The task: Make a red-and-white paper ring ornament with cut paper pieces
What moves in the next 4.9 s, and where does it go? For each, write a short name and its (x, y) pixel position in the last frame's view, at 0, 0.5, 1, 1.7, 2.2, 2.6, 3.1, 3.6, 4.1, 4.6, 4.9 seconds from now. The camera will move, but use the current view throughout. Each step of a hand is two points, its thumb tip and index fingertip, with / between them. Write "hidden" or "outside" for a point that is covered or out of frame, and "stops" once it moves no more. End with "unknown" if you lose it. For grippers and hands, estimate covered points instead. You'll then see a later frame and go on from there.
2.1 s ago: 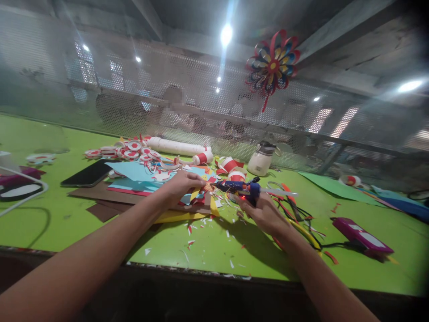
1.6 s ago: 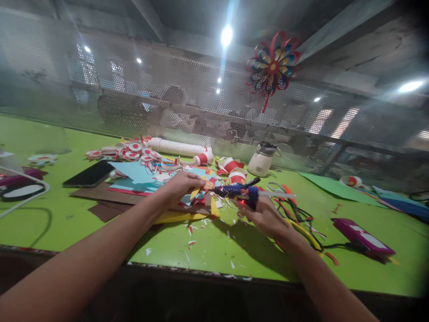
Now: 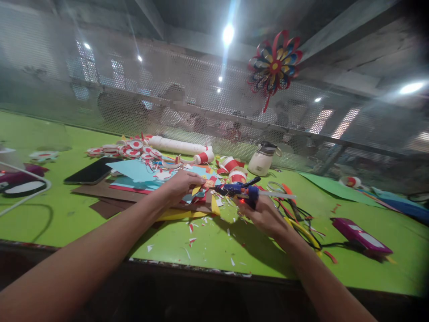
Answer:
blue hot glue gun: (240, 191) (238, 195) (235, 204) (279, 185) (274, 192) stops
pointed yellow paper strip: (196, 191) (194, 185) (194, 187) (196, 186) (198, 191) (203, 195) (209, 202) (231, 188) (220, 196) stops
left hand: (208, 182)/(205, 185) (203, 175)/(201, 178) (205, 176)/(201, 180) (206, 177)/(201, 181) (208, 179)/(206, 183) (215, 181)/(215, 184) (223, 193)/(221, 198) (213, 180)/(213, 182) (219, 189)/(217, 192) (222, 192)/(219, 196) (222, 192)/(219, 196)
right hand: (235, 202)/(239, 208) (238, 206)/(238, 199) (247, 216)/(240, 205) (281, 184)/(283, 182) (270, 182)/(272, 183) (223, 173)/(224, 179) (222, 185)/(224, 187) (239, 179)/(240, 183) (230, 185)/(229, 189) stops

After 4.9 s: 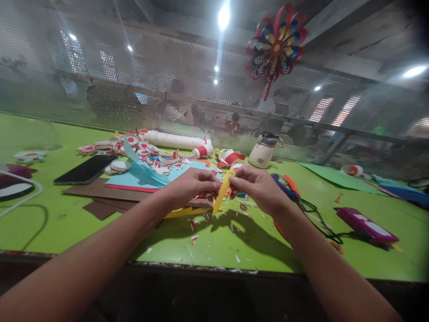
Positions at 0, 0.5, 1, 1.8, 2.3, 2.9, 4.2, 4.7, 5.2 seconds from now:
left hand: (224, 187)/(221, 192) (223, 188)/(221, 193) (224, 187)/(221, 193) (224, 187)/(221, 192) (222, 186)/(219, 189) (221, 186)/(218, 190) (219, 180)/(217, 185) (221, 183)/(219, 189) (222, 182)/(219, 188)
right hand: (230, 180)/(231, 184) (230, 180)/(231, 185) (230, 178)/(230, 183) (225, 182)/(226, 186) (221, 185)/(218, 186) (220, 186)/(216, 188) (217, 188)/(216, 191) (222, 184)/(224, 189) (226, 176)/(223, 187)

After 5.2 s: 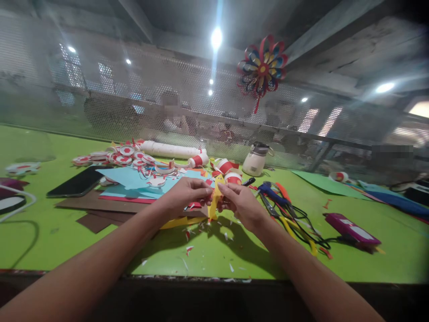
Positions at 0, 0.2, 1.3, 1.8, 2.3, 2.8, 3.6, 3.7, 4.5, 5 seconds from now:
red-and-white paper cutout: (156, 181) (156, 181) (156, 181) (156, 181) (156, 181) (156, 181) (194, 184) (202, 185) (210, 191) (212, 191)
left hand: (215, 192)/(213, 198) (211, 186)/(210, 191) (203, 174)/(205, 185) (155, 161)/(154, 168) (130, 186)/(130, 191) (153, 170)/(148, 173) (185, 183)/(184, 182) (193, 185)/(193, 183) (211, 186)/(203, 185) (211, 185)/(201, 184)

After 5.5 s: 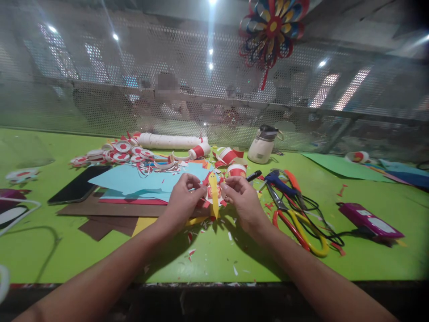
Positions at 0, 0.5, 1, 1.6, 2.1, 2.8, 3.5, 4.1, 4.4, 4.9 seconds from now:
pointed yellow paper strip: (214, 195) (212, 197) (210, 205) (221, 215) (226, 229) stops
red-and-white paper cutout: (214, 191) (212, 194) (208, 205) (219, 214) (226, 230) stops
round white paper cup base: hidden hidden hidden hidden hidden hidden hidden (115, 168) (78, 182) (203, 255)
left hand: (209, 187)/(200, 184) (210, 186)/(199, 184) (181, 172)/(178, 172) (183, 174)/(180, 170) (179, 183)/(181, 184) (107, 185)/(106, 182) (104, 187)/(103, 177) (113, 176)/(119, 156) (92, 183)/(85, 162) (208, 264)/(208, 221)
right hand: (221, 184)/(227, 183) (218, 188)/(219, 192) (213, 197)/(214, 195) (225, 213)/(224, 208) (239, 220)/(239, 216) (246, 223)/(243, 219) (245, 227)/(242, 223) (244, 227)/(241, 223) (245, 228)/(243, 224) (263, 231)/(258, 231)

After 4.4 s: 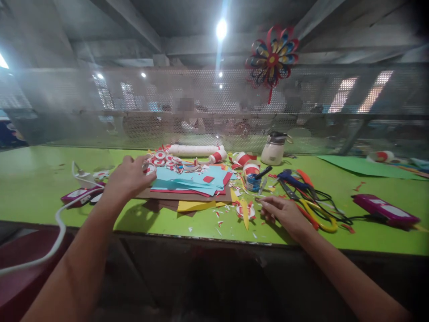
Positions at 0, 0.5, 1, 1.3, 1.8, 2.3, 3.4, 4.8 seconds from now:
red-and-white paper cutout: (245, 211) (245, 211) (245, 211) (245, 211) (245, 211) (245, 211) (247, 210) (247, 202)
round white paper cup base: (149, 170) (232, 205) (251, 215) (252, 218) (255, 209) (269, 206) (264, 206) (263, 195)
left hand: (157, 170)/(151, 159) (235, 214)/(234, 184) (252, 226)/(254, 195) (252, 229)/(252, 201) (255, 218)/(259, 191) (248, 216)/(243, 191) (246, 207)/(240, 204) (245, 202)/(244, 202)
right hand: (260, 201)/(259, 203) (272, 196)/(269, 201) (262, 210)/(256, 208) (262, 211)/(258, 211) (258, 215)/(258, 200) (266, 212)/(264, 201) (263, 204)/(259, 201) (262, 195)/(258, 194)

